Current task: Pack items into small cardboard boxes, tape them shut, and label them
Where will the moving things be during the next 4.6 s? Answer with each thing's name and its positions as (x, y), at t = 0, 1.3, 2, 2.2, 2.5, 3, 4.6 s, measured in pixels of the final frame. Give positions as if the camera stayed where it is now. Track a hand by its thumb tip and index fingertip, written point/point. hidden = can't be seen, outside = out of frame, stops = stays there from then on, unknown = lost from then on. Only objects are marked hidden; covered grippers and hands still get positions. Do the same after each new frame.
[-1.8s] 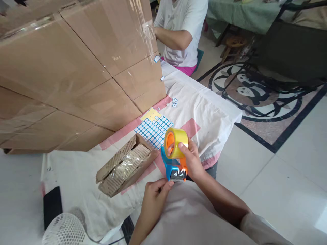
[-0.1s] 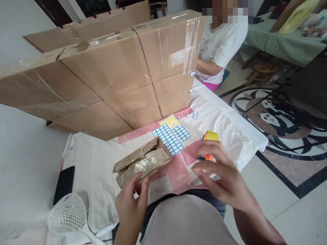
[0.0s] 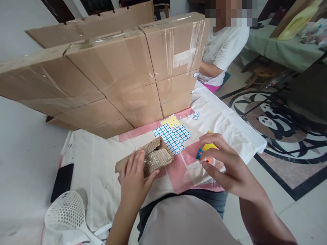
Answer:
small cardboard box with printed flaps: (145, 159) (144, 164) (135, 165) (134, 164) (134, 164) (136, 164) (187, 127)
left hand: (155, 171)/(145, 154) (149, 171)/(158, 158) (140, 175)/(147, 163) (141, 176)/(148, 163) (141, 175)/(148, 162) (140, 174)/(148, 162) (189, 141)/(206, 140)
right hand: (205, 164)/(201, 168) (173, 126)/(174, 124) (173, 140)/(173, 143) (173, 136)/(174, 136) (181, 113)/(180, 115) (195, 90)/(195, 91) (224, 138)/(224, 123)

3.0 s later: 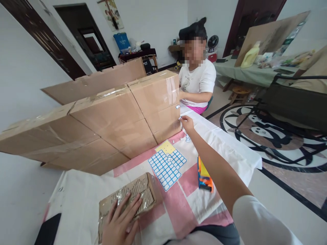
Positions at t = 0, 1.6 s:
small cardboard box with printed flaps: (129, 203) (176, 156)
left hand: (134, 216)/(142, 199) (176, 171)/(190, 169)
right hand: (180, 116)/(181, 117) (208, 163)/(205, 148)

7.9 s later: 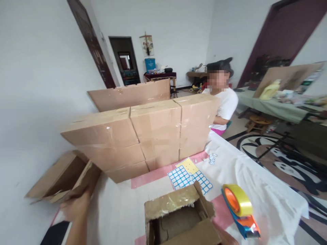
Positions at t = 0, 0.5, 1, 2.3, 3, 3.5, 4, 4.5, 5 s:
small cardboard box with taped flap: hidden hidden (182, 220) (189, 242) (177, 239) (174, 229) (169, 228) (174, 224) (172, 223)
red and clear snack bag: hidden hidden outside outside outside outside outside (198, 227) (168, 215)

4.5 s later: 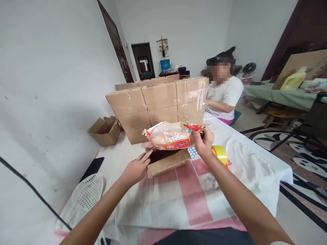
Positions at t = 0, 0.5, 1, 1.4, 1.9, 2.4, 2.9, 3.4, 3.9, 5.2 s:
small cardboard box with taped flap: (167, 160) (165, 160) (166, 159) (168, 165) (173, 149) (169, 156) (175, 155) (176, 157) (173, 153) (176, 152)
red and clear snack bag: (173, 135) (160, 139) (163, 141) (163, 146) (172, 169) (180, 161) (170, 129) (168, 140) (172, 147) (188, 145)
left hand: (144, 166)/(150, 163) (146, 164)/(151, 159) (146, 163)/(152, 161) (146, 167)/(151, 165) (152, 170)/(148, 151) (152, 168)/(157, 165) (154, 161)/(156, 163) (156, 161)/(158, 161) (153, 156)/(152, 144) (163, 147)/(155, 134)
right hand: (194, 131)/(194, 132) (175, 132)/(172, 126) (173, 136)/(170, 130) (176, 150)/(169, 140) (189, 169)/(185, 173) (198, 162)/(194, 163) (185, 131)/(185, 128) (180, 137)/(178, 128) (183, 146)/(181, 146) (189, 146)/(189, 134)

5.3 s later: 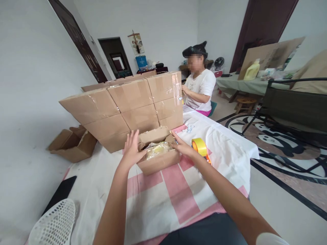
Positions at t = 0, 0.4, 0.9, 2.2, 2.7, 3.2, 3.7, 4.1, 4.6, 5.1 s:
blue and orange tape dispenser with yellow roll: (201, 150) (201, 150) (199, 152) (208, 159) (207, 155) (211, 150) (217, 149) (220, 149) (224, 150) (226, 146)
strip of clear tape: hidden hidden hidden hidden hidden hidden (205, 165) (208, 170) (209, 172) (205, 168)
left hand: (149, 147)/(139, 131) (162, 143)/(157, 134) (165, 157)/(161, 141) (202, 162)/(186, 135) (199, 159)/(201, 164) (203, 167)/(204, 168) (206, 171)/(206, 176) (209, 174)/(209, 179) (208, 179)/(205, 193) (202, 175)/(199, 187)
right hand: (170, 145)/(168, 132) (170, 144)/(172, 131) (200, 144)/(201, 144) (204, 141)/(192, 145) (213, 142)/(200, 147) (215, 139)/(206, 148) (221, 138)/(212, 142) (216, 140)/(211, 143) (223, 137)/(216, 140) (215, 140)/(215, 142)

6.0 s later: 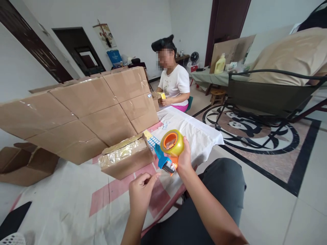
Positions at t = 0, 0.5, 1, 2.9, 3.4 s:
blue and orange tape dispenser with yellow roll: (170, 151) (177, 150) (179, 149) (163, 165) (163, 168)
left hand: (158, 173)/(149, 187) (161, 177)/(159, 183) (152, 185)/(149, 189) (162, 183)/(157, 192) (160, 192)/(152, 204)
right hand: (184, 136)/(174, 136) (187, 141)/(181, 144) (191, 139)/(185, 141) (171, 143)/(163, 148) (173, 144)/(165, 149)

